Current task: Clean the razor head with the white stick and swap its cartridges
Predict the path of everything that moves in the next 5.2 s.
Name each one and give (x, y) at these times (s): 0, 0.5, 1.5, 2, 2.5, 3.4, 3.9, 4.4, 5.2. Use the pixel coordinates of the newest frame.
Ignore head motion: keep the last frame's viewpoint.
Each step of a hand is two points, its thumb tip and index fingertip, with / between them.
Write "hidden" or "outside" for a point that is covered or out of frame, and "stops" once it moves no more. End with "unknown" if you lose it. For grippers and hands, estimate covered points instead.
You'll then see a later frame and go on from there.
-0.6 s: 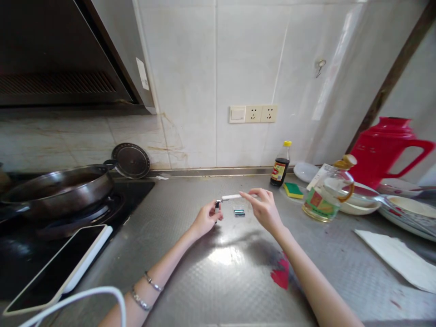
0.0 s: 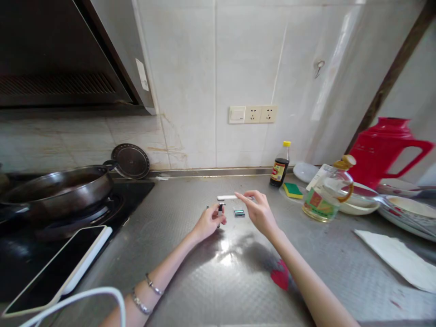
black and silver razor handle: (220, 212) (219, 211) (214, 207) (219, 210) (212, 205) (215, 207) (213, 206) (219, 217) (218, 215)
white toothbrush-like stick: (235, 197) (232, 200) (239, 196) (239, 195) (242, 196) (238, 198) (242, 192) (231, 200) (236, 197)
left hand: (226, 216)/(223, 213) (224, 214)/(222, 212) (222, 212)/(221, 212) (225, 216)/(223, 212) (220, 210)/(218, 209) (222, 212)/(220, 210) (222, 206)/(217, 204) (228, 213)/(225, 215) (226, 213)/(223, 213)

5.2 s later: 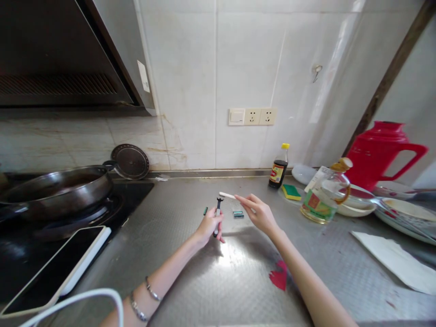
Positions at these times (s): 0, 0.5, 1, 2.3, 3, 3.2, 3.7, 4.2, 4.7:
white toothbrush-like stick: (235, 198) (232, 201) (238, 200) (241, 197) (239, 193) (236, 197) (230, 226) (236, 224) (237, 221)
left hand: (226, 214)/(222, 214) (226, 215)/(223, 215) (225, 214)/(222, 214) (226, 213)/(223, 213) (220, 205)/(223, 214) (219, 205)/(223, 214) (219, 206)/(222, 219) (221, 209)/(223, 220) (223, 211)/(223, 221)
right hand: (245, 205)/(237, 196) (243, 207)/(235, 198) (245, 206)/(236, 198) (249, 203)/(240, 196) (243, 200)/(238, 191) (238, 206)/(236, 194) (234, 230)/(228, 232) stops

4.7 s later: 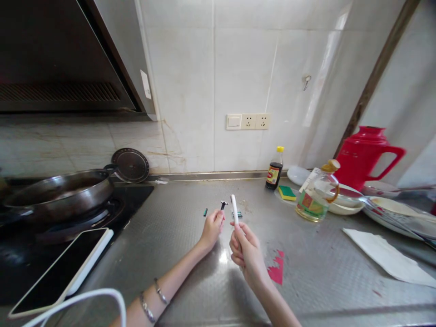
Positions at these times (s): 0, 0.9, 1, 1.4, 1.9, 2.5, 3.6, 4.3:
white toothbrush-like stick: (236, 219) (230, 226) (228, 230) (226, 229) (230, 220) (227, 228) (226, 230) (227, 225)
right hand: (234, 227)/(230, 230) (229, 231)/(226, 237) (229, 233)/(226, 237) (228, 232)/(226, 238) (229, 229)/(227, 235) (229, 231)/(227, 239) (226, 235)/(223, 241) (226, 231)/(225, 239)

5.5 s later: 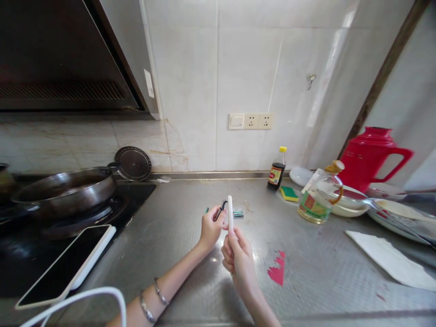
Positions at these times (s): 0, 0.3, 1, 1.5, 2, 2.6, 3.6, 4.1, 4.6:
black and silver razor handle: (219, 213) (219, 213) (219, 213) (219, 213) (220, 213) (221, 211) (217, 214) (216, 223) (217, 222)
white toothbrush-like stick: (231, 223) (234, 219) (234, 224) (235, 223) (238, 220) (238, 219) (249, 227) (244, 223) (245, 220)
left hand: (225, 212)/(225, 217) (226, 212)/(224, 221) (227, 212)/(227, 218) (226, 211)/(227, 217) (227, 211)/(228, 219) (225, 210)/(226, 216) (226, 213)/(219, 222) (230, 219)/(218, 229) (226, 222)/(217, 230)
right hand: (229, 229)/(225, 232) (232, 228)/(227, 229) (233, 229)/(228, 231) (233, 232)/(228, 233) (237, 228)/(231, 230) (239, 224)/(236, 227) (248, 225)/(243, 224) (239, 216)/(251, 233) (240, 213)/(250, 226)

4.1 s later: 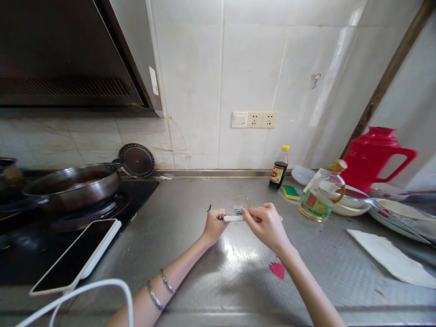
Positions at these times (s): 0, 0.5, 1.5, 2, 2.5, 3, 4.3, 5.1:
white toothbrush-like stick: (247, 218) (249, 215) (245, 214) (246, 217) (246, 220) (248, 223) (252, 226) (241, 194)
left hand: (233, 215)/(221, 224) (230, 218)/(220, 225) (231, 218)/(222, 226) (231, 220)/(224, 228) (232, 222)/(225, 230) (234, 225)/(228, 233) (237, 222)/(225, 231) (227, 204)/(226, 213)
right hand: (243, 212)/(255, 228) (244, 209)/(253, 221) (241, 208)/(247, 219) (241, 211)/(248, 222) (241, 214)/(247, 226) (243, 215)/(248, 226) (249, 219)/(253, 229) (234, 193)/(238, 199)

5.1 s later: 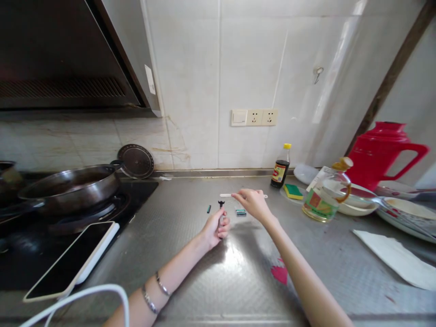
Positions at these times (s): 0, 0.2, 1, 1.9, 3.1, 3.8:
white toothbrush-like stick: (240, 195) (239, 201) (239, 202) (240, 203) (248, 194) (245, 225)
left hand: (226, 206)/(226, 215) (227, 206)/(226, 216) (228, 207)/(226, 216) (229, 207)/(226, 216) (228, 206)/(224, 215) (234, 210)/(230, 219)
right hand: (234, 194)/(238, 201) (233, 199)/(236, 205) (234, 199)/(236, 205) (234, 200)/(237, 208) (247, 193)/(245, 201) (239, 214)/(236, 220)

